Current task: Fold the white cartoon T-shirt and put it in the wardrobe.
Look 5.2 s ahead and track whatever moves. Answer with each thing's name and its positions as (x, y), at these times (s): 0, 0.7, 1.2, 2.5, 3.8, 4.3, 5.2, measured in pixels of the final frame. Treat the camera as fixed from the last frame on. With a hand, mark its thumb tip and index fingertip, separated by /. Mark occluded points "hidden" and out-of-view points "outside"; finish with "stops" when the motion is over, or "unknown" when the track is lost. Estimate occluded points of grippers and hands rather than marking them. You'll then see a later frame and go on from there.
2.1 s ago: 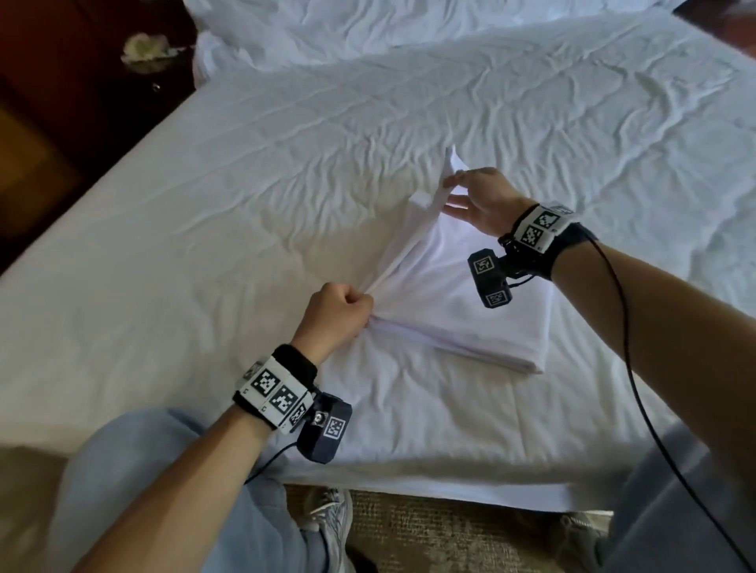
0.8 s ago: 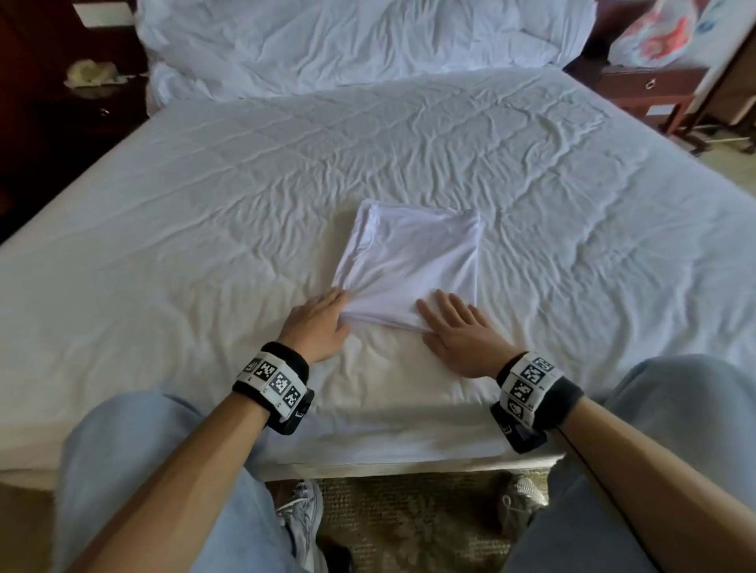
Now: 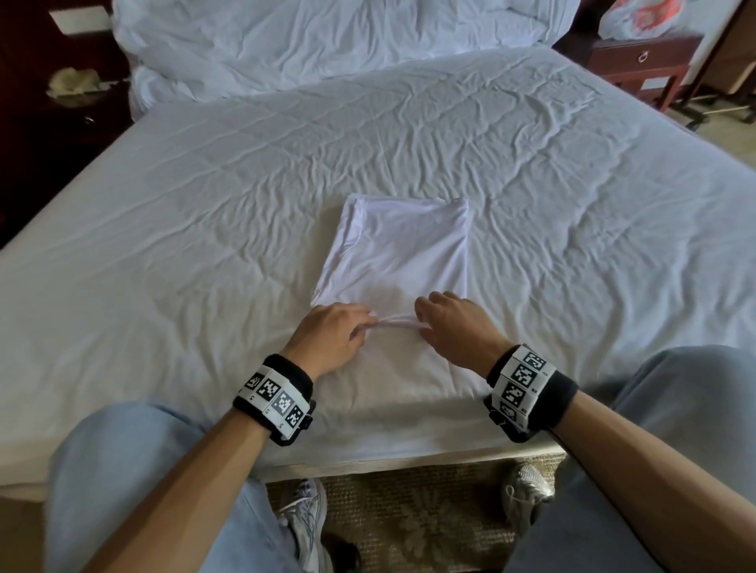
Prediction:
white T-shirt: (398, 260) (401, 260) (404, 264) (400, 316) (400, 292) (401, 280) (349, 237)
left hand: (362, 327)/(378, 319) (382, 324)/(389, 304) (331, 321)/(340, 316) (333, 323)/(318, 330) (372, 284)/(367, 257) (370, 291)/(365, 260) (346, 217)/(336, 209)
right hand: (422, 326)/(423, 316) (439, 330)/(428, 321) (444, 331)/(435, 322) (475, 307)/(462, 315) (429, 262)/(450, 261) (427, 238)/(433, 221) (401, 220)/(420, 214)

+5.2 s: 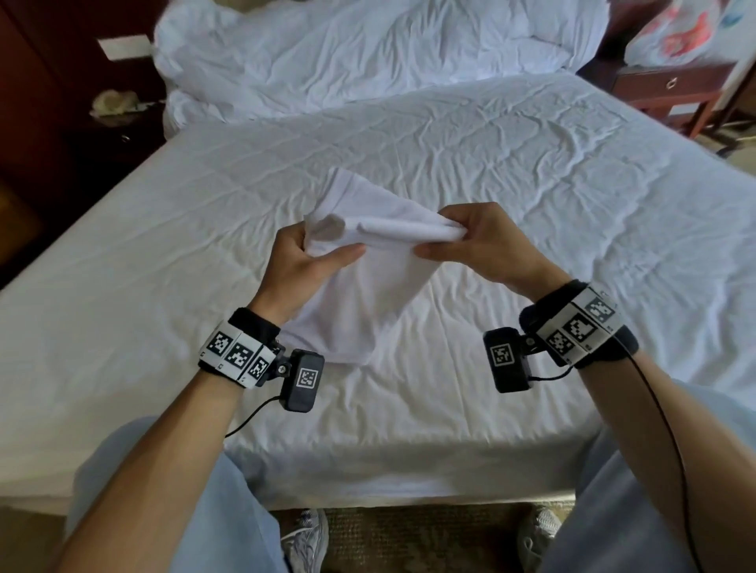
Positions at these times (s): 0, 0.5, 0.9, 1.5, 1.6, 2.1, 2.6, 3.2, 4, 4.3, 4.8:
white T-shirt: (364, 269) (413, 303) (408, 298) (381, 222) (347, 171) outside outside hidden hidden hidden hidden
left hand: (361, 250)/(351, 241) (363, 221)/(367, 232) (414, 252)/(383, 249) (405, 110)/(365, 129) (369, 16)/(335, 41) outside outside unknown
right hand: (418, 254)/(438, 248) (425, 226)/(423, 232) (411, 218)/(411, 223) (407, 291)/(407, 255) (396, 277)/(395, 240) outside outside unknown

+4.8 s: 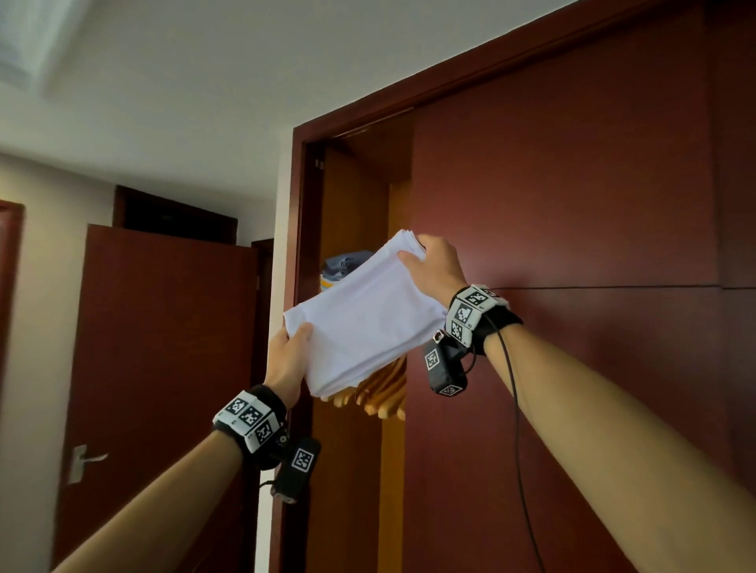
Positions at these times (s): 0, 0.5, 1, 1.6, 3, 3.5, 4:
white T-shirt: (364, 317) (340, 305) (338, 262) (359, 248) (350, 255) (340, 264) (345, 261)
left hand: (308, 329)/(312, 326) (308, 317)/(312, 315) (314, 266)/(314, 268) (330, 248)/(331, 245) (341, 264)/(341, 267) (347, 273)/(343, 272) (349, 272)/(343, 272)
right hand: (409, 253)/(425, 262) (364, 264)/(372, 266) (358, 230)/(364, 233) (366, 232)/(377, 226) (352, 251)/(354, 254) unknown

